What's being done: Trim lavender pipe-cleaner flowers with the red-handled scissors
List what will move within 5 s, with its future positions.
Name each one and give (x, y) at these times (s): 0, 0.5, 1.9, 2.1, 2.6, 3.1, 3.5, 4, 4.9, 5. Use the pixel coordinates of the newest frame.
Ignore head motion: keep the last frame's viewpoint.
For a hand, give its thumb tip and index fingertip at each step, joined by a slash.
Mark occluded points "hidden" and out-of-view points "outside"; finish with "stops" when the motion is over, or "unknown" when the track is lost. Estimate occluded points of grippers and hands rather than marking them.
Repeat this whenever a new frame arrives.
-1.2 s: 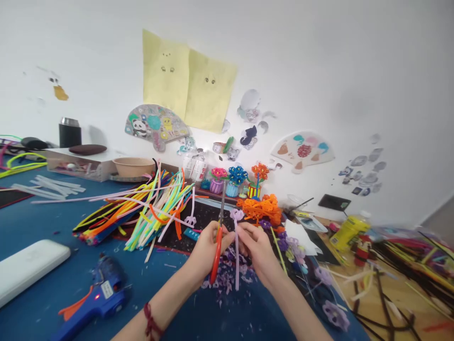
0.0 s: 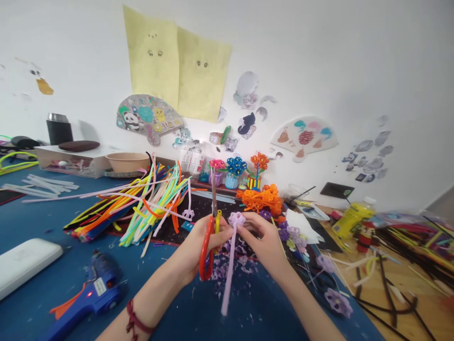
red-handled scissors: (213, 220) (212, 220) (220, 222) (200, 205) (204, 213) (204, 212) (205, 214) (215, 219) (213, 214) (219, 217)
lavender pipe-cleaner flower: (235, 232) (235, 231) (238, 243) (238, 224) (229, 231) (228, 230) (230, 230) (231, 236) (240, 221) (248, 216)
left hand: (239, 232)/(228, 232) (239, 231)/(226, 228) (226, 230)/(221, 228) (212, 207)/(205, 208) (226, 216)/(218, 221) (229, 219)/(219, 222) (231, 221)/(219, 224) (236, 234)/(222, 228) (222, 221)/(213, 219) (224, 226)/(212, 226)
right hand: (237, 228)/(235, 220) (236, 226)/(237, 228) (242, 236)/(231, 232) (237, 235)/(238, 222) (224, 245)/(230, 228) (232, 241)/(234, 227) (239, 233)/(234, 227) (234, 240)/(232, 233) (236, 233)/(238, 222) (242, 226)/(245, 217)

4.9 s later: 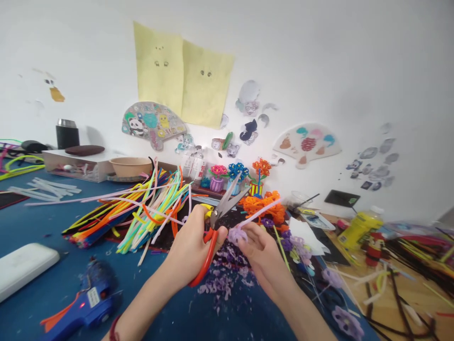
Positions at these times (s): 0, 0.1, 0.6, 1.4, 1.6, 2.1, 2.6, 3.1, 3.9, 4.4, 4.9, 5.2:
red-handled scissors: (214, 222) (220, 225) (229, 237) stops
lavender pipe-cleaner flower: (241, 229) (250, 224) (261, 225) (263, 226) (264, 225) (265, 224) (264, 224) (265, 225) (264, 224) (264, 223) (258, 227) (252, 230)
left hand: (222, 229)/(214, 226) (225, 234)/(212, 234) (233, 249)/(220, 247) (233, 244)/(218, 247) (233, 245)/(217, 247) (234, 248)/(218, 246) (233, 249)/(214, 249) (232, 251)/(221, 246) (231, 249)/(218, 249) (233, 253)/(219, 252) (234, 250)/(218, 251) (232, 251)/(220, 247)
right hand: (237, 242)/(239, 230) (243, 235)/(247, 225) (250, 233)/(256, 221) (251, 234)/(255, 222) (253, 234)/(256, 221) (256, 232)/(258, 223) (257, 233)/(259, 223) (257, 233)/(256, 224) (257, 232)/(255, 223) (260, 232)/(257, 223) (250, 236)/(247, 228) (247, 238)/(243, 229)

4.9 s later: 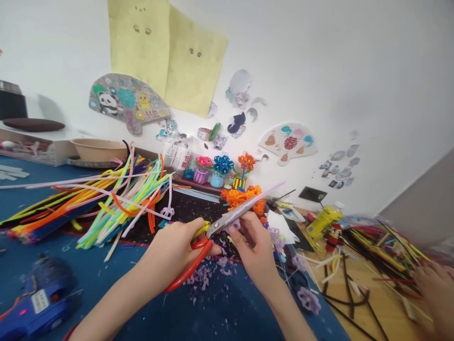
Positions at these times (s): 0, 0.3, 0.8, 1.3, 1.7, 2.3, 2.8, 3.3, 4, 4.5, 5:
lavender pipe-cleaner flower: (238, 220) (233, 223) (230, 223) (227, 225) (228, 225) (224, 233) (225, 233) (226, 234) (226, 237) stops
left hand: (213, 243)/(196, 244) (210, 244)/(198, 241) (211, 239)/(194, 244) (208, 243)/(196, 239) (209, 241)/(195, 243) (212, 250)/(197, 250) (213, 248)/(198, 243) (214, 247)/(202, 244) (218, 250)/(202, 253) (216, 252)/(205, 247) (216, 254)/(203, 248)
right hand: (230, 228)/(228, 220) (227, 230)/(223, 222) (225, 231)/(220, 225) (223, 232)/(217, 227) (225, 231)/(218, 226) (235, 222)/(230, 226) (239, 223)/(236, 233) (239, 223)/(233, 233) (236, 226)/(231, 233) (234, 230)/(231, 237) (232, 232)/(230, 238)

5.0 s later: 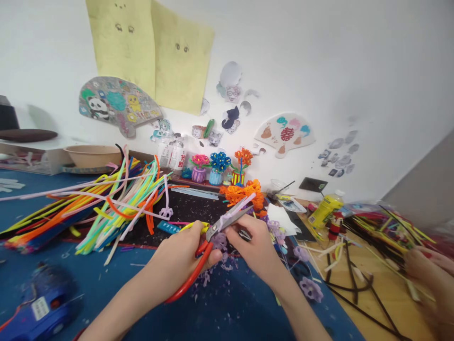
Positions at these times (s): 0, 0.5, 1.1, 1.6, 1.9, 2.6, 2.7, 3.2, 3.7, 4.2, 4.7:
left hand: (214, 251)/(202, 246) (214, 249)/(202, 246) (214, 248)/(205, 248) (215, 248)/(203, 248) (214, 249)/(199, 250) (215, 250)/(197, 256) (216, 249)/(197, 256) (213, 250)/(200, 254) (212, 253)/(199, 253) (216, 251)/(199, 255) (217, 251)/(201, 257)
right hand: (229, 228)/(226, 235) (231, 228)/(228, 237) (231, 225)/(227, 233) (231, 227)/(227, 236) (231, 227)/(226, 235) (237, 220)/(235, 227) (237, 220)/(236, 227) (231, 225)/(229, 232) (232, 226)/(229, 232) (232, 228)/(227, 233) (230, 230)/(227, 237)

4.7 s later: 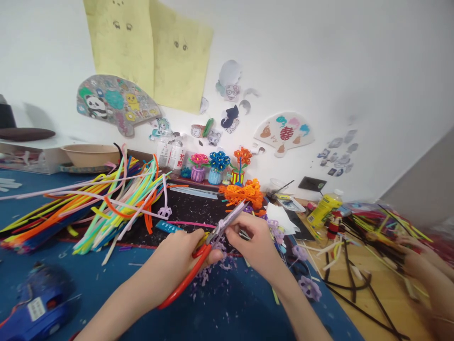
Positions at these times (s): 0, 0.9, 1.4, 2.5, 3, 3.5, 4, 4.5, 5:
red-handled scissors: (211, 240) (208, 237) (198, 222) (188, 217) (163, 207) (128, 203) (121, 202) (133, 208) (163, 217)
lavender pipe-cleaner flower: (222, 243) (224, 245) (227, 248) (189, 315) (195, 298) (200, 249) (207, 236) (223, 227) (232, 243)
left hand: (216, 250)/(200, 257) (213, 253)/(190, 259) (198, 234)/(186, 231) (220, 238)/(204, 232) (200, 217)/(185, 214) (177, 200)/(157, 203) (173, 198)/(151, 203) (170, 203)/(157, 207) (198, 221)/(183, 221)
right hand: (229, 230)/(226, 237) (233, 232)/(230, 239) (234, 223)/(238, 231) (213, 246)/(213, 252) (188, 286)/(188, 245) (197, 257)/(196, 249) (208, 234)/(204, 233) (227, 238)/(224, 219) (240, 262)/(232, 225)

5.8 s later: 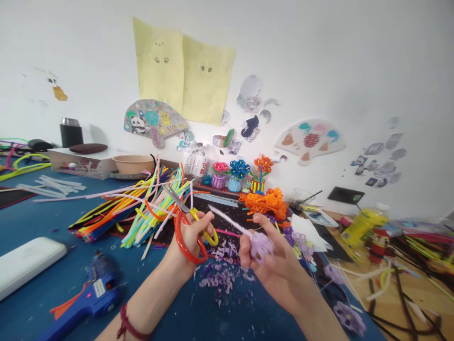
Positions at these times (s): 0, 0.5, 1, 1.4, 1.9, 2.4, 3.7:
red-handled scissors: (186, 214) (202, 215) (207, 216) (213, 217) (222, 221) (230, 232) (229, 233)
lavender pipe-cleaner flower: (255, 242) (236, 239) (228, 245) (226, 252) (250, 221) (257, 220) (256, 225)
left hand: (216, 212)/(203, 216) (236, 225)/(221, 226) (232, 233)/(219, 228) (234, 233)/(223, 230) (227, 228)/(216, 227) (233, 235)/(220, 236) (229, 237)/(215, 240)
right hand: (261, 260)/(254, 223) (230, 251)/(242, 230) (234, 241)/(230, 239) (227, 253)/(225, 247) (255, 223)/(255, 215) (256, 224)/(257, 211) (254, 226)/(252, 210)

